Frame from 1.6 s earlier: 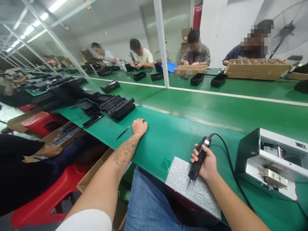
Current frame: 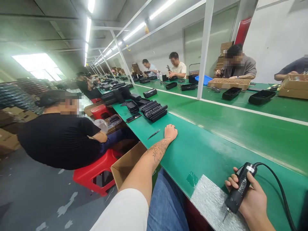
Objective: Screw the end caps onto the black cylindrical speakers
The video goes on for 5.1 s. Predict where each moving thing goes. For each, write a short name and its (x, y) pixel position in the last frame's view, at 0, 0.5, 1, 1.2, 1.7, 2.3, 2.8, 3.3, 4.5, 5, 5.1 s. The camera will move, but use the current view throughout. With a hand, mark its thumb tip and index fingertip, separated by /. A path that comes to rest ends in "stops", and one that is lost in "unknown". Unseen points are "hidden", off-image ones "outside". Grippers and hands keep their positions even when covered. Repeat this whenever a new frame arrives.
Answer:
right hand: (244, 174)/(236, 169) (245, 169)/(236, 168) (245, 169)/(236, 168) (246, 169)/(237, 168) (245, 169)/(237, 168) (244, 169)/(236, 168) (244, 169)/(236, 169) (243, 166)/(235, 168) stops

